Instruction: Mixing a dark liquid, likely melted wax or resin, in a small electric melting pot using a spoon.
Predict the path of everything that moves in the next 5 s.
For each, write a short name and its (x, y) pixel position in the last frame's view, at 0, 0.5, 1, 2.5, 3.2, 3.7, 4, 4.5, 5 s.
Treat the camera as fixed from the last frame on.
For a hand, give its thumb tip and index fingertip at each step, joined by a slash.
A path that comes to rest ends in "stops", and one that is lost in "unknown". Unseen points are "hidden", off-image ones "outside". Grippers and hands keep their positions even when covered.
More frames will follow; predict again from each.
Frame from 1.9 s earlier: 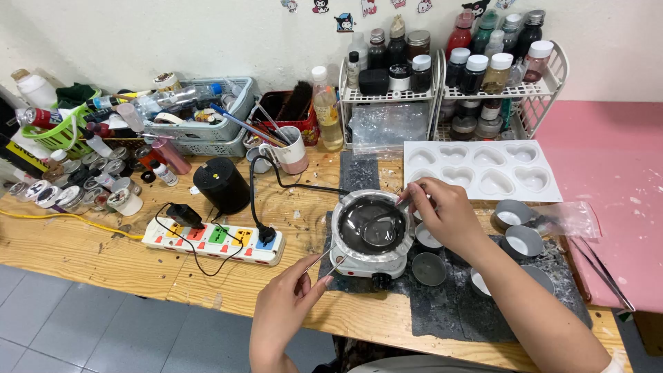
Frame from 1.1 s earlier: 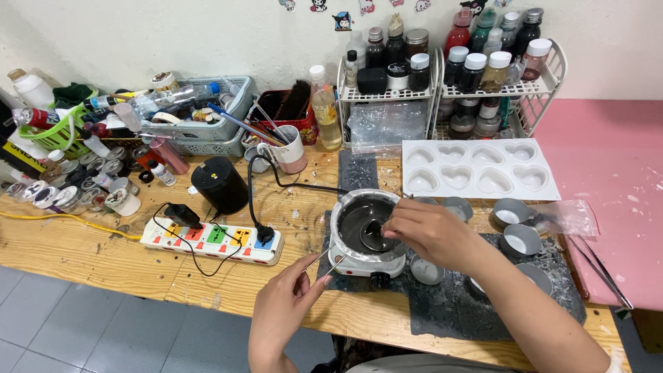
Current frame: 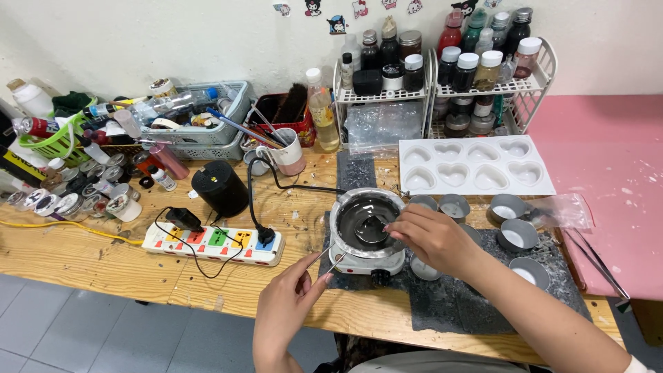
metal spoon: (377, 223) (371, 224) (390, 222) (381, 223) (376, 223) (380, 223) (393, 219) (398, 215) (385, 215)
right hand: (392, 237)/(394, 230) (381, 228)/(385, 223) (417, 215)/(410, 216) (399, 225)/(397, 221) (388, 219)/(386, 216) (397, 236)/(396, 228) (412, 205)/(405, 211) (436, 185)/(421, 196) (404, 220)/(403, 214)

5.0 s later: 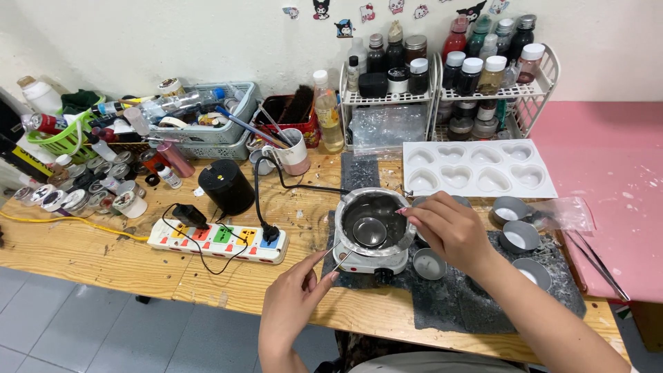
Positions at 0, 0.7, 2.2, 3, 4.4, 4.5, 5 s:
metal spoon: (392, 212) (414, 214) stops
long metal tweezers: (597, 263) (597, 263) (388, 220) (431, 239) (437, 241) stops
small round metal tin: (370, 232) (370, 232) (378, 235) (392, 231) (399, 234) stops
right hand: (410, 217)/(409, 211) (589, 255)/(636, 233) (394, 230)/(403, 224) (437, 246)/(441, 238) (443, 251)/(449, 243) stops

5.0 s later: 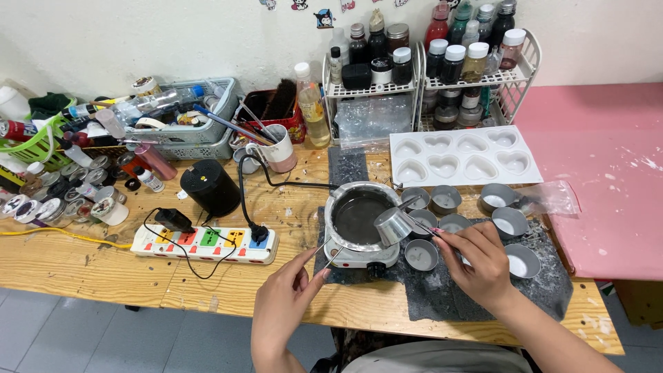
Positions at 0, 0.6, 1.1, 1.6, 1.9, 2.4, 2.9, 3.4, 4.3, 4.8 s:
long metal tweezers: (430, 231) (414, 223) (426, 170) (533, 185) (514, 197) (512, 198) (487, 210) (529, 184) (479, 204) (601, 236)
small round metal tin: (393, 226) (375, 218) (394, 175) (492, 194) (484, 205) (481, 206) stops
small round metal tin: (453, 225) (453, 225) (453, 225) (453, 225) (453, 225) (453, 225) (453, 225) (466, 193) (354, 207) (354, 207)
right hand: (436, 240)/(442, 232) (420, 227)/(421, 219) (424, 175)/(434, 174) (524, 189)/(539, 187) (513, 198)/(518, 195) (510, 205)/(519, 204) (482, 217)/(485, 209) (519, 191)/(522, 185) (449, 206)/(453, 191) (598, 241)/(608, 242)

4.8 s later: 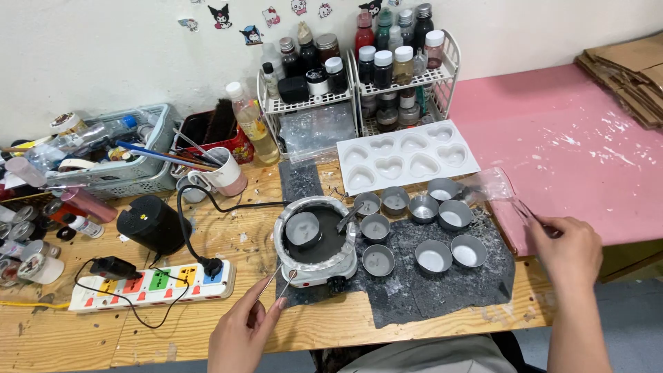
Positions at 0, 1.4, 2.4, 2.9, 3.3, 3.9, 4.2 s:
metal spoon: (349, 217) (336, 230) (336, 218) (336, 238) (329, 212) (319, 228) (322, 231)
long metal tweezers: (534, 218) (509, 223) stops
right hand: (532, 222)/(541, 221) (356, 187)/(347, 204) (356, 217)/(349, 211) (348, 205)/(341, 214) (362, 184)/(352, 187) (336, 238)/(328, 226) (342, 226)/(336, 219)

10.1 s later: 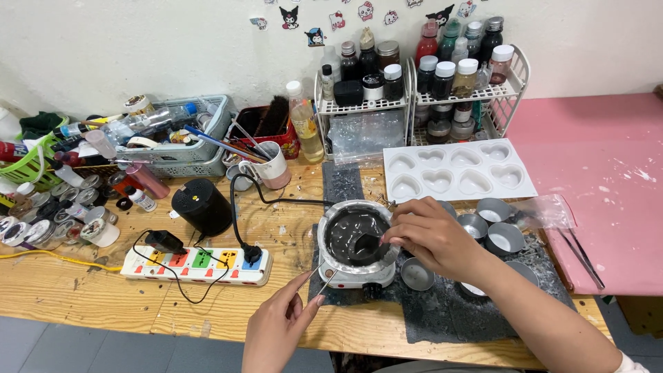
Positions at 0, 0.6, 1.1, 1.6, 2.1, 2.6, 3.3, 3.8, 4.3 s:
metal spoon: (371, 245) (367, 240) (365, 231) (368, 236) (372, 235) (375, 222) (377, 218) (375, 235) (366, 241)
small round metal tin: (366, 247) (358, 248) (356, 236) (365, 242) (367, 237) (365, 234) (358, 241) (363, 239) (360, 247)
right hand: (390, 247)/(386, 238) (389, 245)/(381, 238) (388, 240)/(381, 231) (393, 246)/(385, 233) (390, 253)/(382, 239) (387, 243)/(386, 231) (403, 214)/(398, 210) (386, 244)/(384, 235) (388, 248)/(379, 239)

